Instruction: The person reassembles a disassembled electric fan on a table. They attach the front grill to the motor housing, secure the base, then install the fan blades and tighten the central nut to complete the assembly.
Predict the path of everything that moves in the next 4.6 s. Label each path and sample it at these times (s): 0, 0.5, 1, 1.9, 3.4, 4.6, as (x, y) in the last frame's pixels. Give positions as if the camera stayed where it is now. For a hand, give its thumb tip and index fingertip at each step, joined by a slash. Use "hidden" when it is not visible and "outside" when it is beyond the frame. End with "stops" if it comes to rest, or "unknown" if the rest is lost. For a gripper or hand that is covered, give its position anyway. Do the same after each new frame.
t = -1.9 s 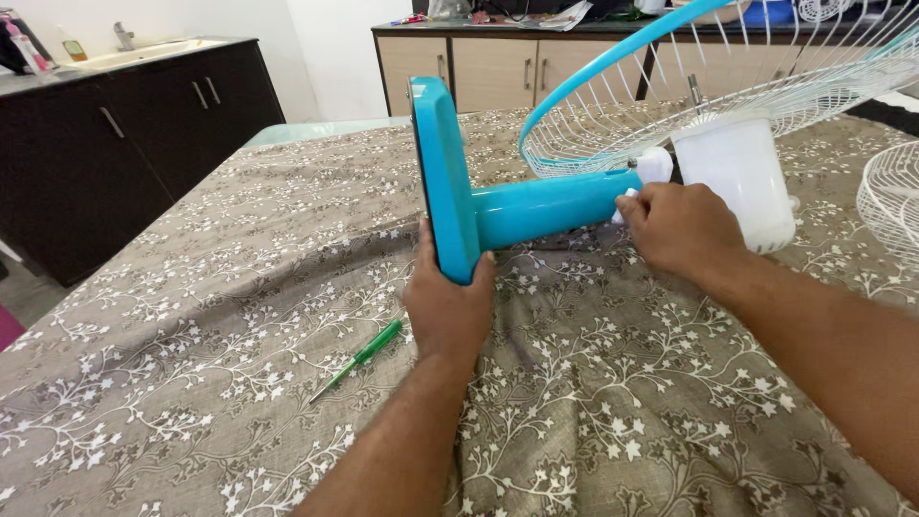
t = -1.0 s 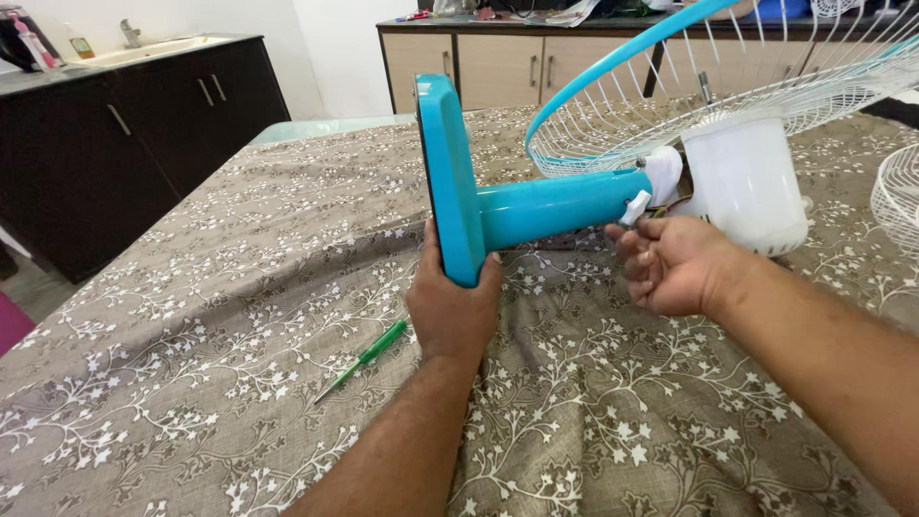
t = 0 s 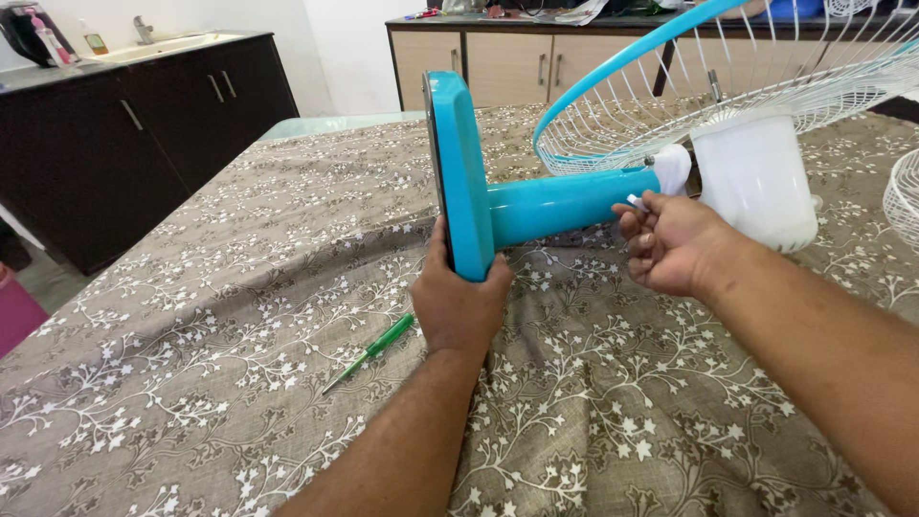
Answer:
green screwdriver: (370, 353) (370, 353) (370, 353) (370, 353) (302, 317) hidden
left hand: (495, 259)/(433, 216) (490, 257)/(424, 217) (489, 257)/(423, 217) (489, 259)/(423, 218) (318, 326)/(308, 317) (417, 144)/(457, 166)
right hand: (645, 194)/(620, 212) (642, 194)/(632, 206) (636, 203)/(658, 207) (619, 209)/(655, 199) (634, 291)/(652, 289) (630, 244)/(709, 186)

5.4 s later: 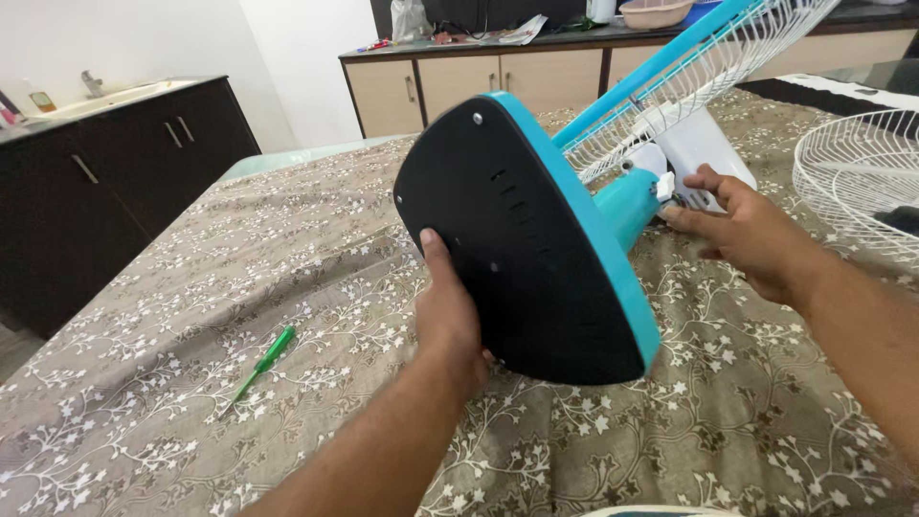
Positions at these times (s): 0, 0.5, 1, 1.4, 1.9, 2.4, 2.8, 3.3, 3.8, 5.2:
turquoise table fan: (636, 194) (657, 161) (665, 168) (686, 166) (665, 132) (556, 141) (491, 184) (484, 191) (493, 184) (534, 171)
white wing knob: (665, 187) (694, 182) (700, 190) (717, 189) (648, 155) (591, 127) (500, 158) (493, 167) (502, 161) (519, 148)
left hand: (423, 234)/(465, 267) (460, 279)/(506, 287) (520, 215)/(546, 224) (544, 209)/(565, 225) (555, 199)/(576, 219) (452, 205)/(476, 202) (432, 249)/(445, 251) (430, 260)/(459, 266) (294, 255)/(287, 270) (314, 243)/(333, 256)
right hand: (672, 218)/(684, 189) (686, 201)/(691, 176) (694, 270)/(677, 266) (750, 373)/(696, 271) (719, 347)/(721, 276) (768, 246)/(760, 184) (698, 200)/(682, 142) (680, 199)/(668, 139) (729, 125)/(684, 159) (702, 183)/(710, 120)

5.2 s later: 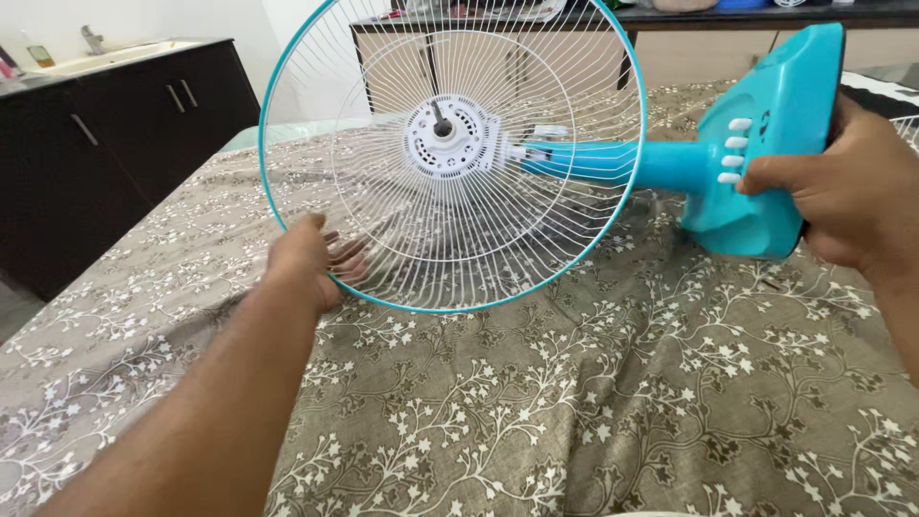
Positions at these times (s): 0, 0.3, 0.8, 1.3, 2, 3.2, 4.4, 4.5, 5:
translucent white three-blade propeller: outside outside outside outside outside outside (450, 52) (447, 56) (455, 97)
left hand: (317, 219)/(337, 234) (359, 254)/(370, 259) (385, 263)/(383, 267) (350, 249)/(369, 262) (495, 251)/(441, 194) (659, 324)/(651, 291) (266, 61)/(278, 41) (269, 68)/(278, 48) (307, 155)/(294, 128)
right hand: (742, 183)/(757, 114) (754, 184)/(776, 110) (747, 210)/(783, 203) (740, 212)/(766, 211) (796, 228)/(804, 224) outside (562, 159)/(538, 97) (556, 161)/(530, 104) (543, 196)/(521, 137)

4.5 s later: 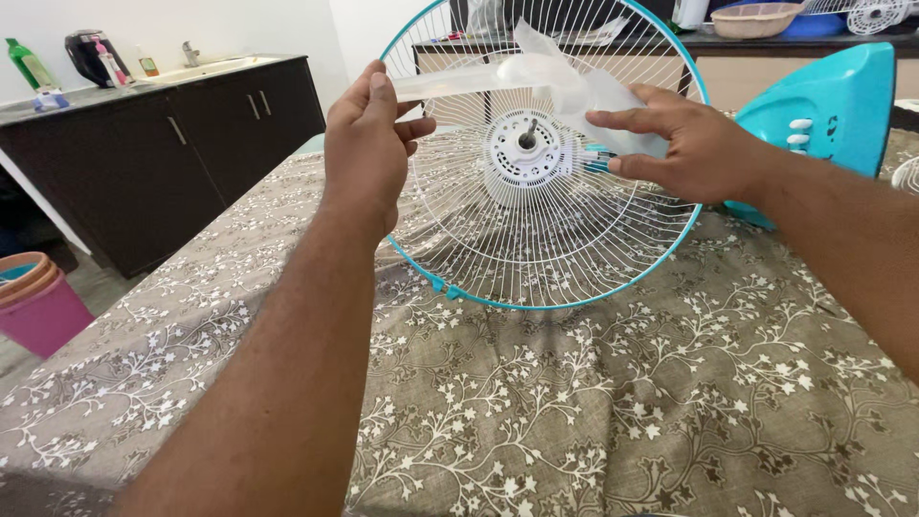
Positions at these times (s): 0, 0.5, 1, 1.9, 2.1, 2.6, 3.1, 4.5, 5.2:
translucent white three-blade propeller: (537, 76) (537, 111) (529, 116) (531, 126) stops
left hand: (376, 84)/(379, 68) (395, 158)/(382, 136) (410, 202)/(388, 176) (428, 209)/(393, 181) (419, 221)/(369, 194) (422, 219)/(364, 218) (529, 247)/(495, 196) (784, 353)/(784, 280) (781, 367)/(751, 308)
right hand: (615, 174)/(593, 122) (599, 206)/(581, 152) (588, 203)/(568, 125) (589, 206)/(545, 135) (589, 211)/(544, 142) (503, 278)/(496, 208) (542, 285)/(533, 213) outside outside

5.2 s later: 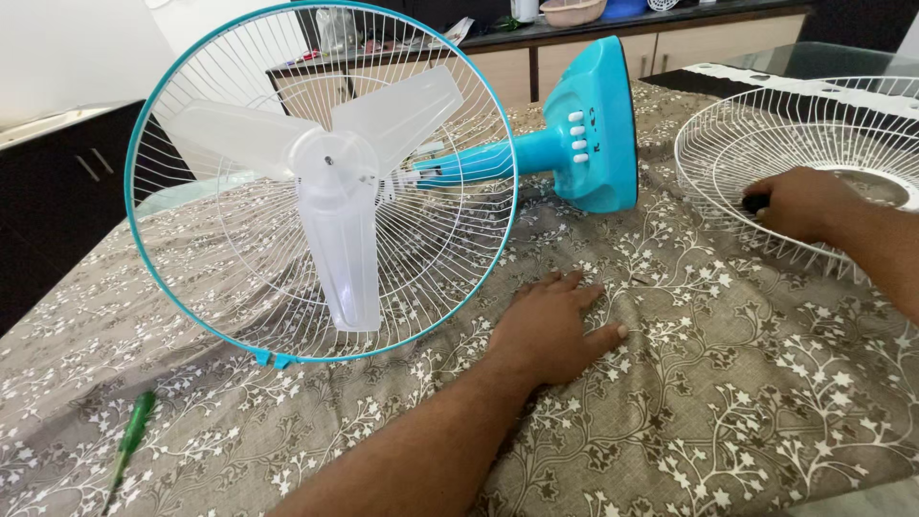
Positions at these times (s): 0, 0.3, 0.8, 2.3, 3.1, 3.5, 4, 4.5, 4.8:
turquoise table fan: (451, 169) (451, 169) (451, 169) (451, 169) (451, 169) (451, 169) (453, 160) (468, 161) (471, 164)
translucent white three-blade propeller: (329, 162) (329, 162) (329, 162) (336, 149) (337, 152) (338, 151) (338, 151) (349, 150) (363, 147)
black blade nut: (757, 203) (786, 153) hidden (371, 149) (338, 149) (339, 147) (339, 147) (349, 145) (368, 140)
left hand: (621, 335)/(595, 283) (616, 325)/(595, 287) (566, 287)/(564, 270) (397, 228)/(292, 166) (398, 247)/(297, 183) (302, 229)/(218, 199) (208, 255)/(232, 275) (183, 265)/(250, 258) (202, 279)/(263, 272)
right hand: (758, 219)/(748, 197) (781, 168)/(794, 148) outside (376, 172)/(366, 133) (344, 166)/(317, 134) (359, 184)/(338, 112) (502, 143)/(554, 120) (532, 170)/(511, 184) (540, 163)/(522, 179)

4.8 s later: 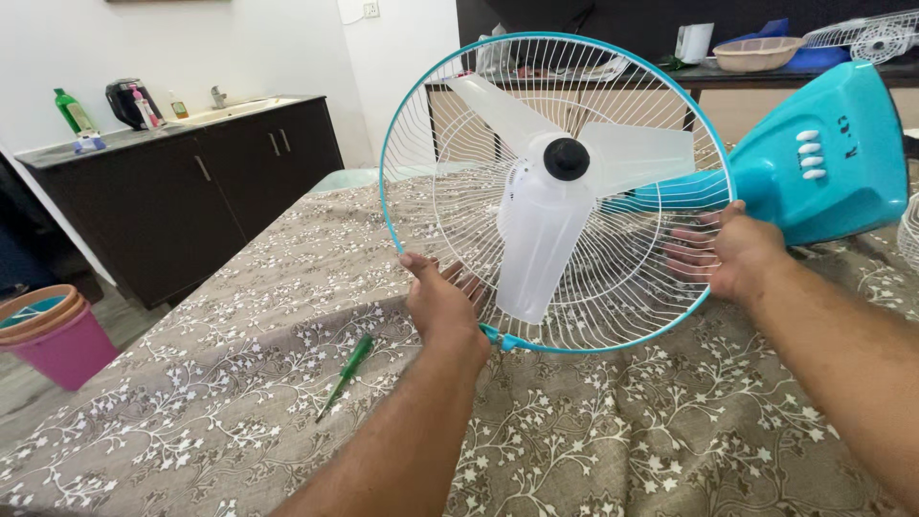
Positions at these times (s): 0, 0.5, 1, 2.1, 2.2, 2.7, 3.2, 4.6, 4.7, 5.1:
turquoise table fan: (653, 195) (664, 192) (665, 189) (669, 181) stops
translucent white three-blade propeller: (557, 164) (562, 176) (551, 176) (540, 171) stops
black blade nut: (566, 158) (571, 171) (554, 173) stops
left hand: (404, 256)/(439, 261) (413, 285)/(451, 281) (403, 288)/(444, 288) (589, 251)/(496, 194) (589, 251)/(497, 196) (595, 251)/(502, 201) (596, 251)/(504, 199) (546, 216)/(553, 228) (546, 217)/(552, 230) (548, 219)/(546, 231)
right hand: (726, 207)/(697, 220) (737, 202)/(711, 214) (753, 203)/(722, 214) (529, 188)/(562, 162) (534, 188)/(559, 161) (531, 193)/(555, 149) (540, 187)/(542, 147) (544, 187)/(539, 158) (554, 184)/(533, 161) (563, 180)/(538, 142)

